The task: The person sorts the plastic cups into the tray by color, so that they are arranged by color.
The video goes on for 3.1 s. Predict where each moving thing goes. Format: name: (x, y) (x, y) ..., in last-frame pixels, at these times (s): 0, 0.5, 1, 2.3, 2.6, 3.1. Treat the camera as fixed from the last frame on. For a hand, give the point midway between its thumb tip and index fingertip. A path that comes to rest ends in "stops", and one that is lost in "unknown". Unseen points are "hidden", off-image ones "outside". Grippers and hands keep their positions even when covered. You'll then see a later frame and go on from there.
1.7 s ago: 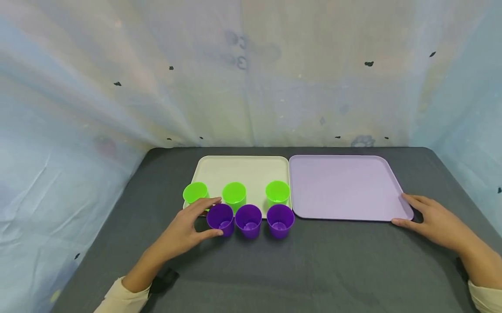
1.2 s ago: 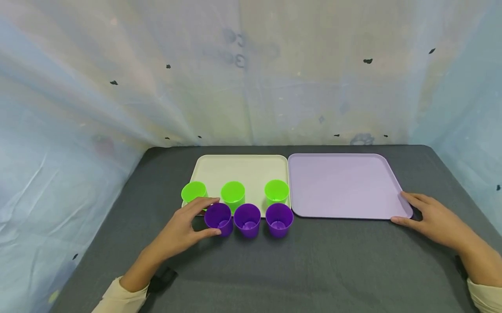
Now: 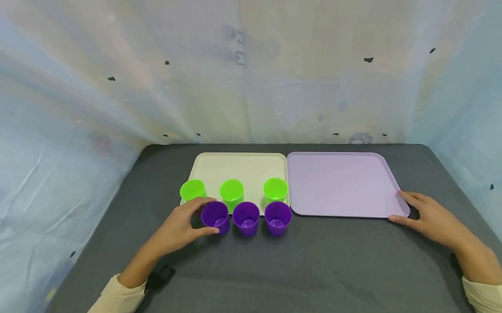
purple plastic cup: (216, 217) (214, 217) (210, 212) (199, 206) stops
left hand: (214, 217) (213, 217) (206, 211) (196, 207) stops

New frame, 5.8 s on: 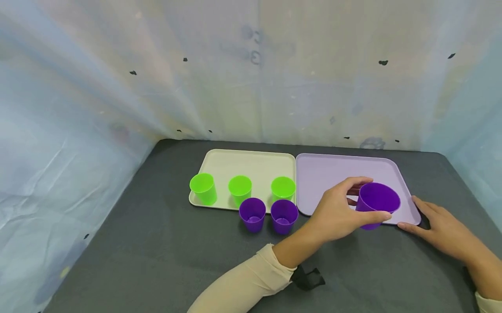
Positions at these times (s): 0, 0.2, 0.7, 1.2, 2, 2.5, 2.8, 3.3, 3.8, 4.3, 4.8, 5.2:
purple plastic cup: hidden (382, 205) (385, 201) (382, 197) (408, 203) (401, 201) stops

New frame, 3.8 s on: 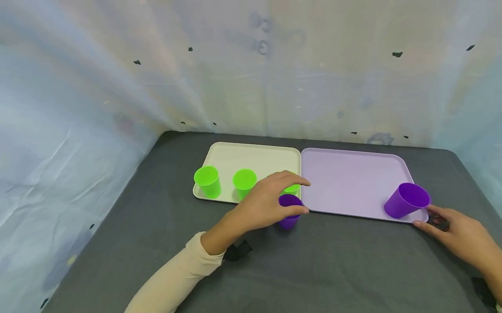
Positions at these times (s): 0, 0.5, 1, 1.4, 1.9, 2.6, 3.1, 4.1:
purple plastic cup: (289, 212) (289, 212) (289, 211) (289, 211) (289, 214) (293, 215) (307, 208) (328, 206)
left hand: (309, 202) (289, 212) (288, 214) (288, 213) (287, 215) (293, 218) (308, 210) (329, 208)

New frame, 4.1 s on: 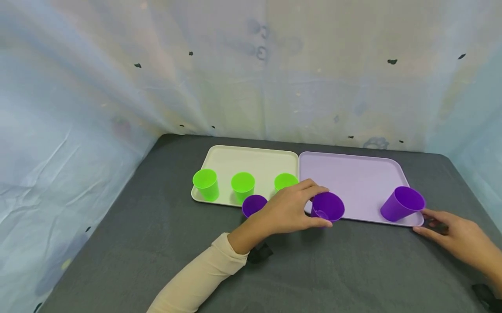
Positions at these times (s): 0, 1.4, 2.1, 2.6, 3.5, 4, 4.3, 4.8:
purple plastic cup: (326, 209) (344, 199) (354, 198) stops
left hand: (327, 210) (347, 198) (357, 196) (355, 197) (278, 196) (264, 207) (262, 210) (260, 214)

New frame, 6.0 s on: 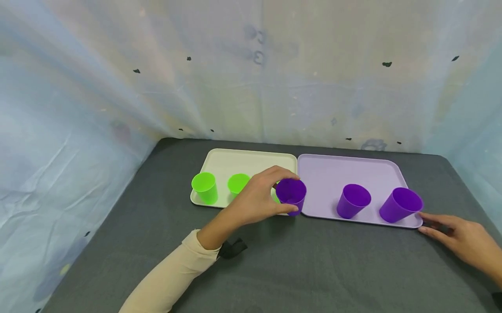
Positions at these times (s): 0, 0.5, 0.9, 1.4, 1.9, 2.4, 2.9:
purple plastic cup: (290, 196) (316, 196) (320, 199) stops
left hand: (296, 196) (321, 196) (326, 198) (326, 197) (320, 193) (247, 163) (182, 164)

